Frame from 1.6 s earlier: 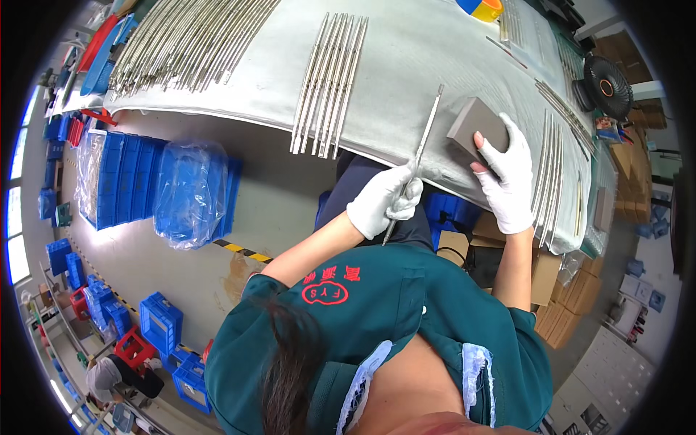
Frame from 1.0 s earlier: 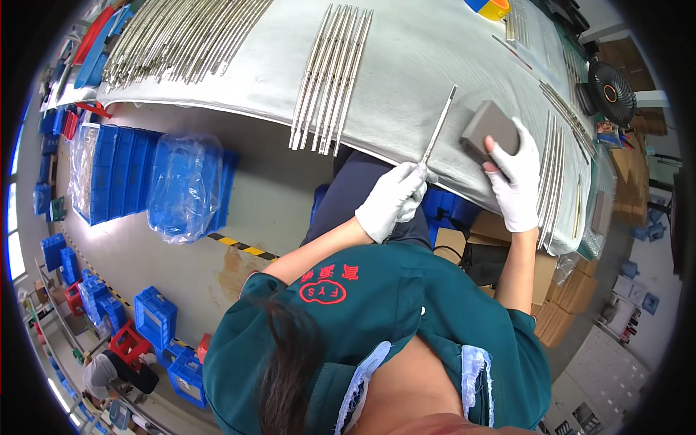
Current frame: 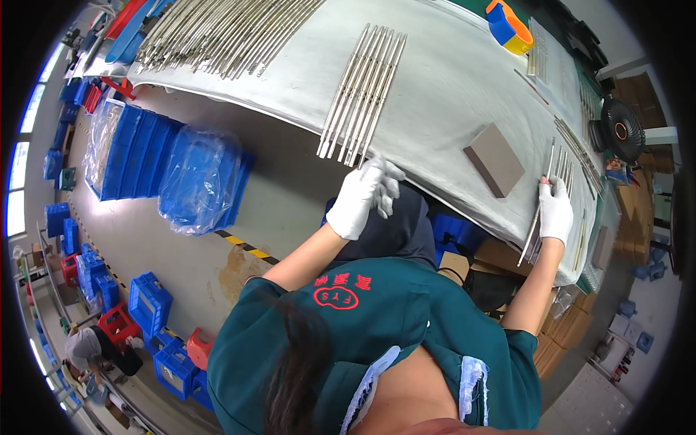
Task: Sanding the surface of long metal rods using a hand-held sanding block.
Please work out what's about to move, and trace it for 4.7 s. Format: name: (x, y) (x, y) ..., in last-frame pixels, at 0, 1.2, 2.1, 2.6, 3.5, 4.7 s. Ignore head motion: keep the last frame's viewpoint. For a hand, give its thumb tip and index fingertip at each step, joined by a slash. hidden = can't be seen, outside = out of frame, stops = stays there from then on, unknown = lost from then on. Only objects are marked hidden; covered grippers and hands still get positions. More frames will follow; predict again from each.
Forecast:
grey sanding block: (495, 160) (495, 160) (483, 140) (495, 142) (473, 145) (454, 156)
long metal rod: (385, 99) (478, 205) (421, 200) (423, 201) (423, 201) (430, 184)
left hand: (374, 152)/(399, 177) (463, 230)/(456, 195) (411, 195)/(430, 217) (417, 198)/(431, 216) (413, 195)/(435, 207) (425, 181)/(441, 199)
right hand: (545, 181)/(550, 178) (520, 175)/(505, 169) (474, 170)/(484, 135) (487, 170)/(493, 139) (471, 174)/(466, 146) (456, 186)/(448, 160)

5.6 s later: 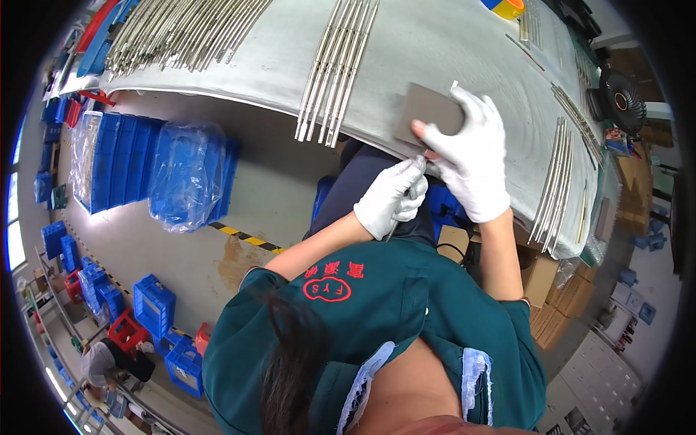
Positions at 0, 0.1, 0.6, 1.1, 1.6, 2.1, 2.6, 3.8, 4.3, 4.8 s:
grey sanding block: (431, 117) (428, 117) (476, 136) (464, 128) (455, 128) (442, 124) (459, 131) (499, 142) (501, 146) (478, 132)
long metal rod: (421, 160) (420, 160) (425, 160) (431, 162) (433, 162) (433, 166) (437, 168) (439, 167) (442, 167) (446, 170)
left hand: (418, 156)/(426, 175) (418, 157)/(421, 175) (419, 155)/(423, 181) (423, 158)/(425, 183) (432, 161)/(441, 185) (429, 162)/(440, 180) (436, 162)/(446, 189) (435, 161)/(446, 182) (436, 164)/(447, 185) (448, 168)/(456, 192)
right hand: (434, 149)/(422, 123) (433, 149)/(419, 124) (476, 167)/(472, 142) (466, 156)/(457, 135) (455, 160)/(447, 134) (445, 156)/(435, 132) (462, 160)/(452, 139) (493, 172)/(492, 148) (492, 173)/(488, 150) (470, 161)/(464, 140)

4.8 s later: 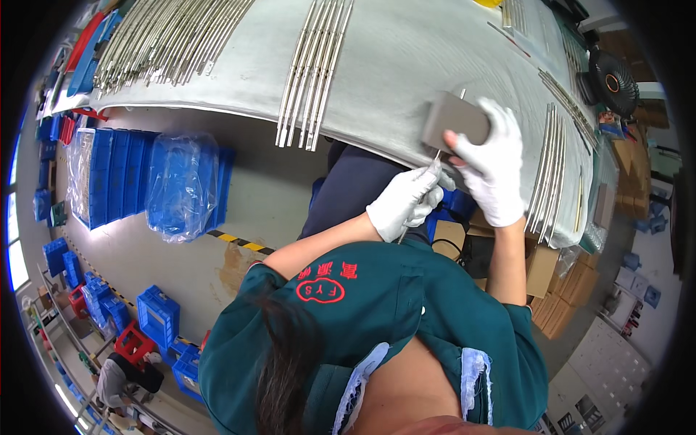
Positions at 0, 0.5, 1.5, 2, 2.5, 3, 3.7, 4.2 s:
grey sanding block: (456, 124) (493, 128) (490, 131) (490, 131) (490, 131) (489, 129) (475, 104) (455, 112)
long metal rod: (434, 165) (437, 167) (569, 186) hidden hidden hidden hidden hidden
long metal rod: (333, 73) (333, 73) (333, 73) (346, 91) (501, 161) (404, 177) stops
left hand: (435, 163)/(445, 187) (434, 161)/(442, 184) (358, 144)/(376, 157) (352, 136)/(384, 174) (408, 194)/(400, 159) (402, 174)/(416, 202) (402, 177)/(418, 197) (402, 178)/(412, 202)
right hand: (458, 155)/(448, 133) (484, 155)/(489, 124) (570, 173)/(574, 173) (468, 141)/(466, 114) (549, 183)/(530, 159) (481, 151)/(498, 109) (470, 132)/(475, 95) (456, 144)/(446, 119)

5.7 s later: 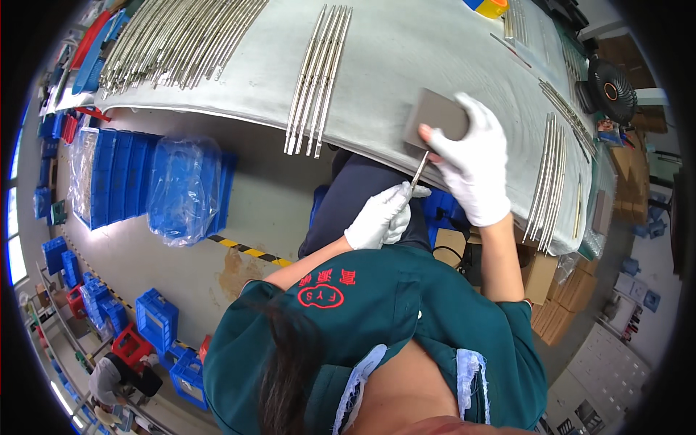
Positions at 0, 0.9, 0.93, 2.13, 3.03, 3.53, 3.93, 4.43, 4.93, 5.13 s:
grey sanding block: (436, 122) (489, 131) (482, 132) (464, 125) (473, 132) (492, 136) (486, 136) (437, 131) (456, 130) (516, 147)
long metal rod: (411, 189) (416, 188) (416, 189) (419, 192) (418, 192) (417, 192) (419, 193) (419, 194) (427, 194) (430, 197)
left hand: (406, 182)/(426, 196) (417, 190)/(420, 215) (418, 190)/(421, 215) (416, 188)/(434, 204) (407, 182)/(428, 209) (405, 182)/(428, 210) (410, 185)/(425, 208) (417, 188)/(426, 209) (431, 196)/(435, 214) (429, 196)/(437, 213)
right hand: (440, 149)/(428, 127) (476, 158)/(477, 132) (474, 160)/(473, 136) (463, 152)/(452, 131) (456, 156)/(447, 133) (482, 162)/(484, 134) (475, 161)/(484, 129) (432, 161)/(421, 135) (454, 162)/(448, 135) (501, 173)/(510, 143)

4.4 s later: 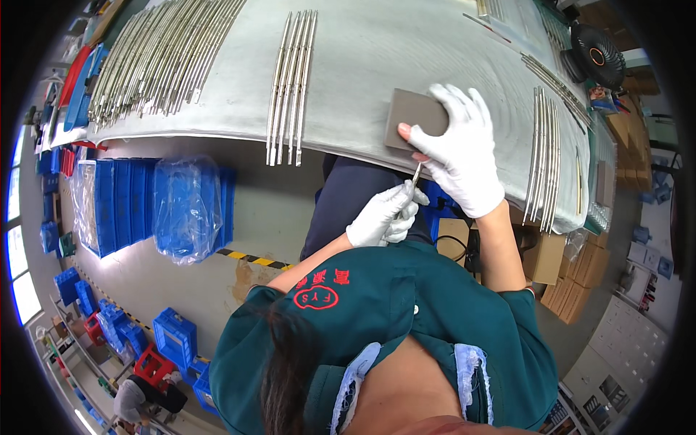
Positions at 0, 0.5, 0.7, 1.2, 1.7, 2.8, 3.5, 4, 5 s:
grey sanding block: (416, 122) (437, 118) (502, 127) (489, 133) (441, 118) (416, 115) (440, 130) (455, 135) (421, 128)
long metal rod: (412, 187) (421, 187) (424, 189) (408, 164) (411, 169) (414, 173) stops
left hand: (409, 181)/(421, 201) (424, 188)/(431, 205) (422, 188)/(433, 204) (404, 166)/(428, 186) (400, 171)/(426, 191) (407, 173)/(425, 196) (408, 175)/(427, 198) (409, 175)/(427, 192) (407, 172)/(431, 192)
right hand: (420, 153)/(404, 128) (443, 151)/(431, 125) (494, 156)/(499, 124) (486, 162)/(493, 125) (450, 145)/(433, 124) (427, 140)/(410, 126) (446, 152)/(437, 139) (464, 161)/(450, 144) (434, 153)/(417, 136)

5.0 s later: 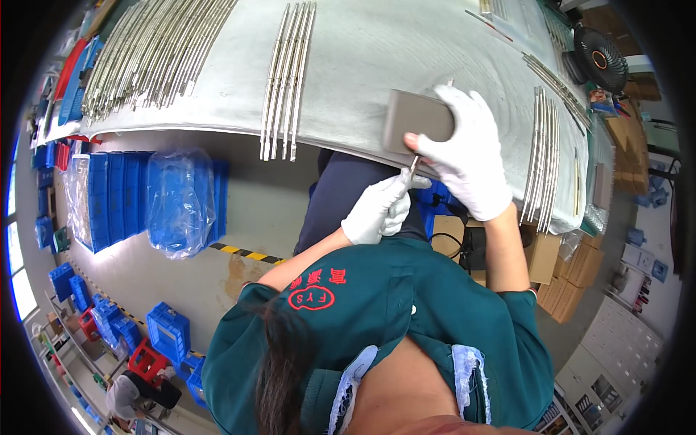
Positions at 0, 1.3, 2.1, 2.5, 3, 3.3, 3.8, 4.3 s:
grey sanding block: (418, 124) (424, 110) (448, 144) (432, 139) (440, 136) (434, 136) (421, 139) (470, 138)
left hand: (403, 168)/(426, 189) (408, 174)/(428, 186) (400, 169)/(417, 186) (408, 172)/(404, 193) (415, 168)/(424, 179) (414, 166)/(435, 183) (399, 169)/(419, 187) (392, 163)/(414, 182)
right hand: (431, 149)/(414, 132) (435, 135)/(418, 119) (470, 146)/(457, 130) (453, 147)/(458, 115) (463, 148)/(469, 117) (452, 146)/(462, 124) (439, 148)/(447, 127) (492, 148)/(491, 133)

